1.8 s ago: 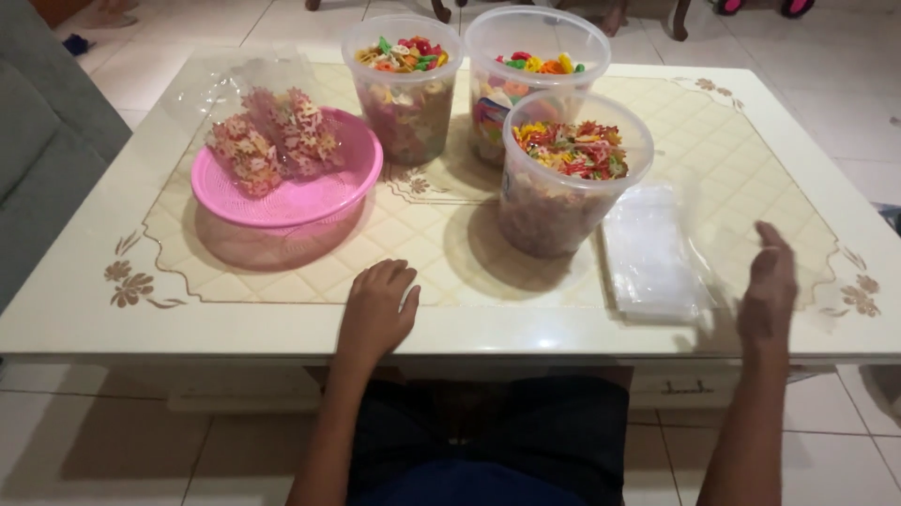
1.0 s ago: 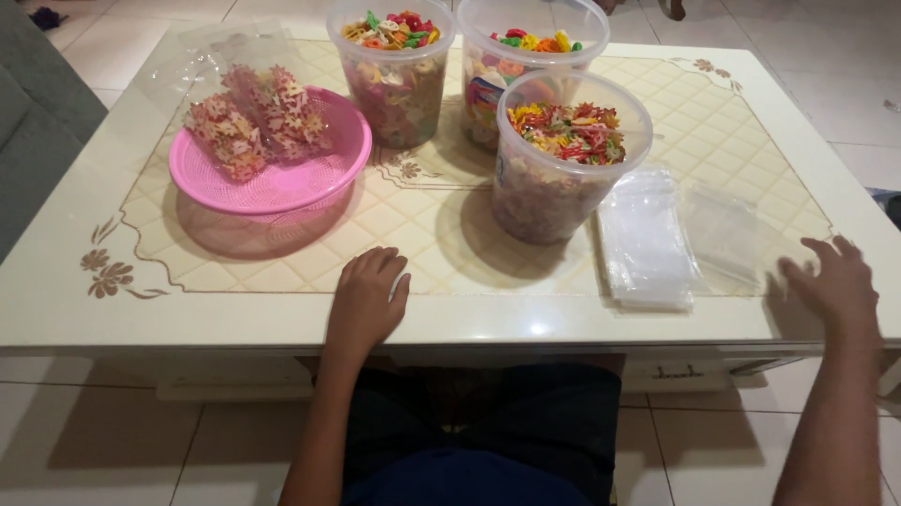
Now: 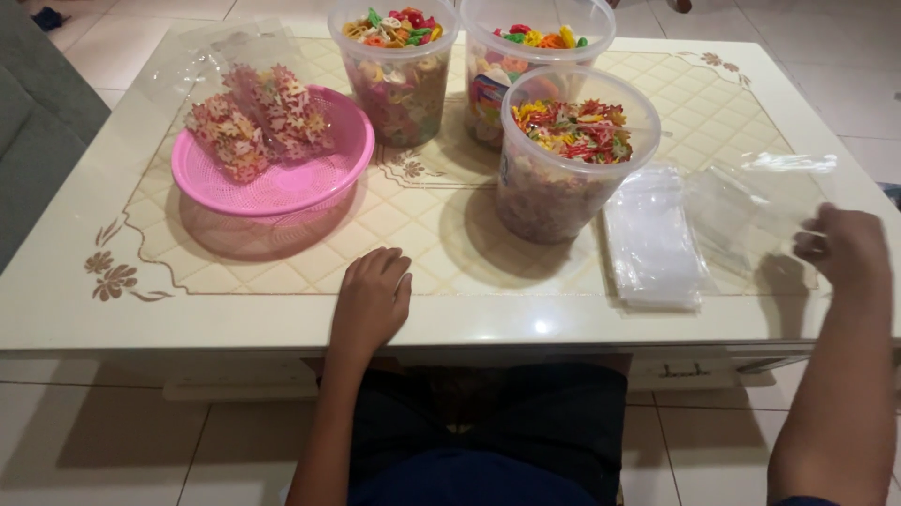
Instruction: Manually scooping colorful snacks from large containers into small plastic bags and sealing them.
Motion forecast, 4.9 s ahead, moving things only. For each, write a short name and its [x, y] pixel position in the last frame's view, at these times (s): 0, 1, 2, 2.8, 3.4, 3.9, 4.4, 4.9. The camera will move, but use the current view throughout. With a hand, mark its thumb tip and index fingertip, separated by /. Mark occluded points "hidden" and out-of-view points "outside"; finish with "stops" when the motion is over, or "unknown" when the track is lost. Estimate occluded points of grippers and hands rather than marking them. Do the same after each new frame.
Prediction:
small clear plastic bag: [767, 204] [762, 175] [664, 216] [452, 309] [432, 264] [420, 264] [431, 240] [441, 235]
left hand: [406, 280]/[409, 266] [410, 275]/[410, 263] [412, 274]/[412, 261] [410, 261]/[427, 268] [415, 236]/[409, 242] [432, 243]/[435, 240] [430, 251]/[430, 260] [442, 271]/[432, 280]
right hand: [813, 210]/[818, 213] [759, 190]/[777, 183] [683, 207]/[703, 204] [475, 281]/[469, 269] [397, 288]/[414, 229] [422, 271]/[425, 222] [437, 252]/[426, 239] [461, 254]/[452, 218]

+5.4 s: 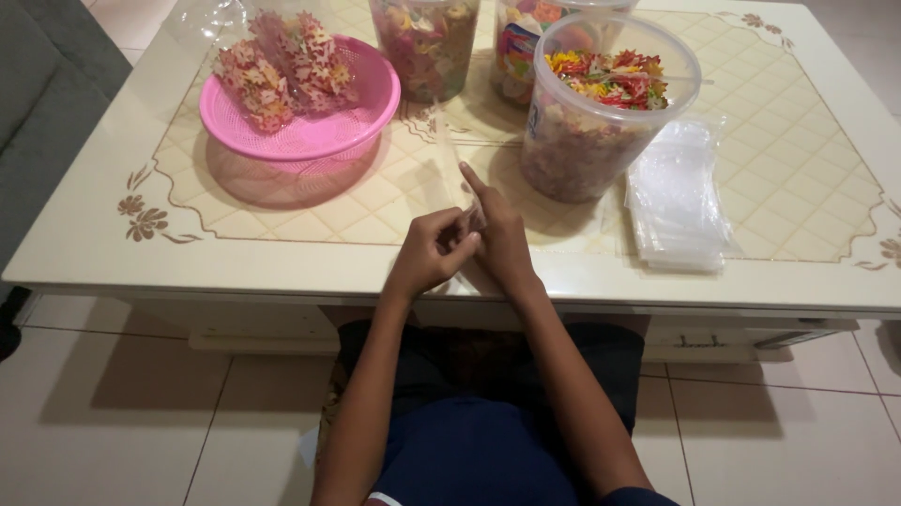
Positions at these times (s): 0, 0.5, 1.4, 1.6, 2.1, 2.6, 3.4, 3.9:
small clear plastic bag: [453, 176] [442, 191] [461, 181] [465, 179] [473, 190] [472, 198] [464, 187] [464, 188]
left hand: [480, 238]/[463, 244] [437, 157]/[407, 153] [442, 111]/[428, 107] [425, 135]/[427, 118] [422, 151]/[432, 143] [413, 154]/[415, 150] [426, 131]/[422, 134] [427, 125]/[424, 145]
right hand: [470, 218]/[464, 163] [465, 231]/[439, 198] [486, 215]/[476, 188] [499, 207]/[491, 184] [499, 211]/[501, 192] [502, 204]/[511, 176] [511, 232]/[494, 196] [509, 228]/[487, 199]

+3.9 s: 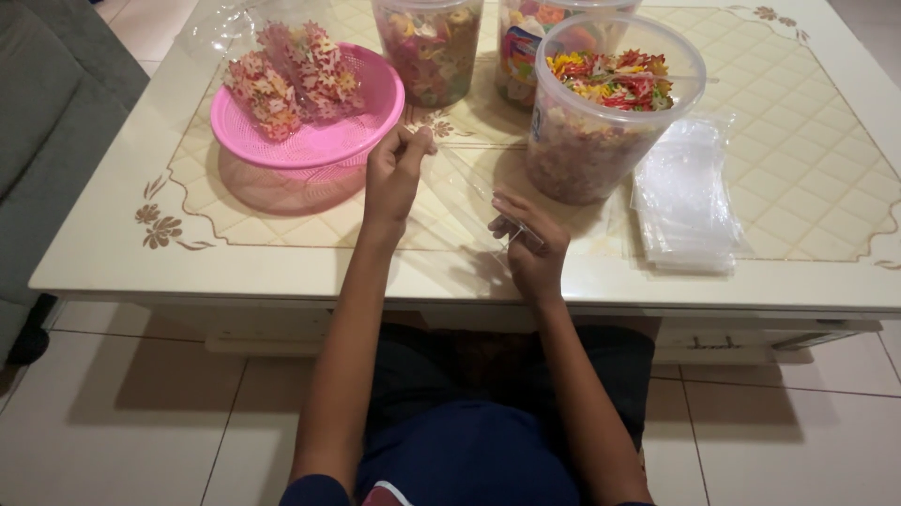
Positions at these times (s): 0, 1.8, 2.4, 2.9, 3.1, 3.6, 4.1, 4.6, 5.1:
small clear plastic bag: [467, 190] [472, 185] [458, 177] stops
clear plastic spoon: [648, 77] [613, 63] [608, 69] [606, 62] [621, 68] [608, 63] [632, 63] [625, 64] [613, 73]
left hand: [430, 128]/[428, 148] [464, 168]/[488, 166] [448, 169]/[476, 157] stops
right hand: [513, 229]/[491, 201] [630, 71]/[625, 49] [638, 79]/[616, 63] [657, 59]/[618, 53] [654, 58]/[629, 59] [643, 59]/[611, 53] [679, 53]/[639, 56] [669, 60]/[635, 50] [671, 72]/[622, 76]

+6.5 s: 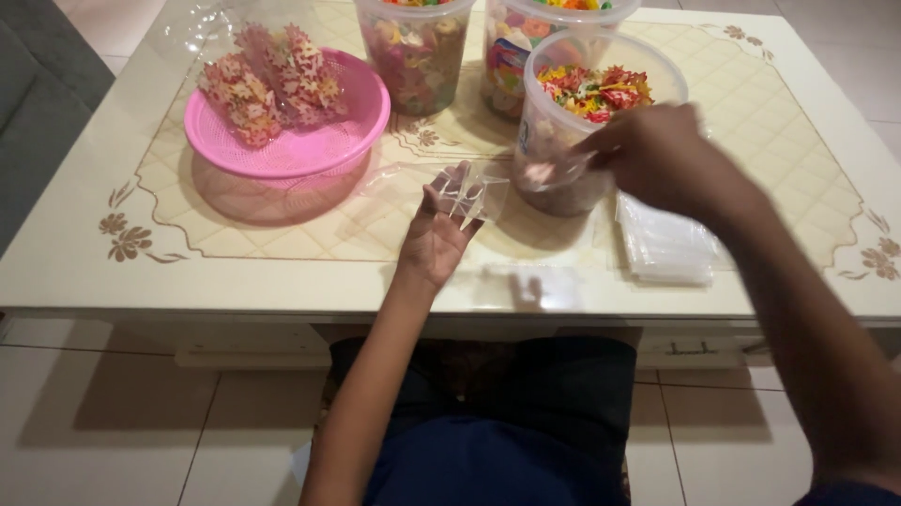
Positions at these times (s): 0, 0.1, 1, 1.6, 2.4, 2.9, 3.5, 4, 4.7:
clear plastic spoon: [549, 171] [515, 193] [596, 99] [638, 85] [496, 186] [648, 98] [619, 92] [632, 90] [489, 195]
right hand: [601, 164]/[570, 159] [567, 194]/[544, 189] [623, 102]/[600, 107] [671, 85]/[651, 77] [533, 195]/[526, 190] [697, 91]/[661, 90] [656, 85]/[632, 83] [682, 89]/[656, 83] [528, 195]/[528, 192]

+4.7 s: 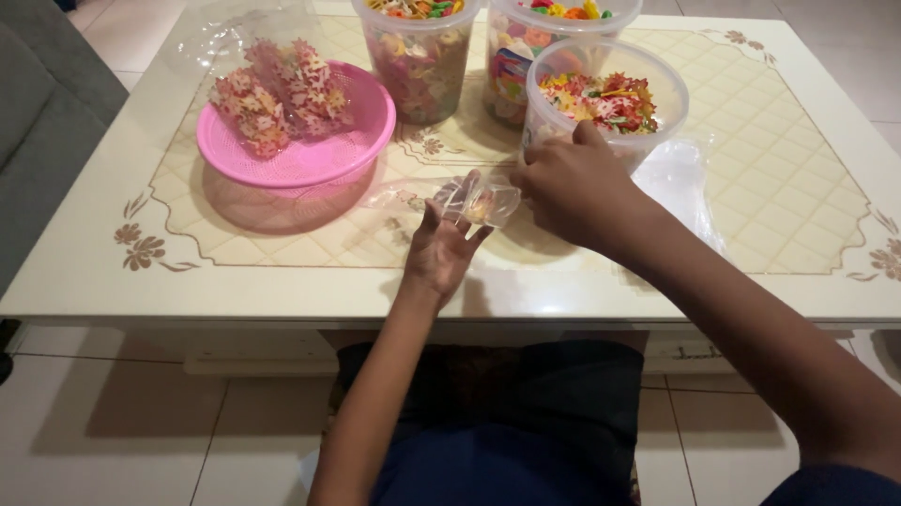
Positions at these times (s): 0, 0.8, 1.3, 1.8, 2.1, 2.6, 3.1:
clear plastic spoon: [493, 202] [591, 111] [606, 101] [605, 125] [522, 191] [623, 80] hidden
right hand: [532, 202]/[531, 199] [618, 115]/[596, 109] [638, 104]/[619, 92] [678, 115]/[630, 108] [565, 173]/[543, 176] [662, 89]/[635, 63] [615, 132]/[599, 155]

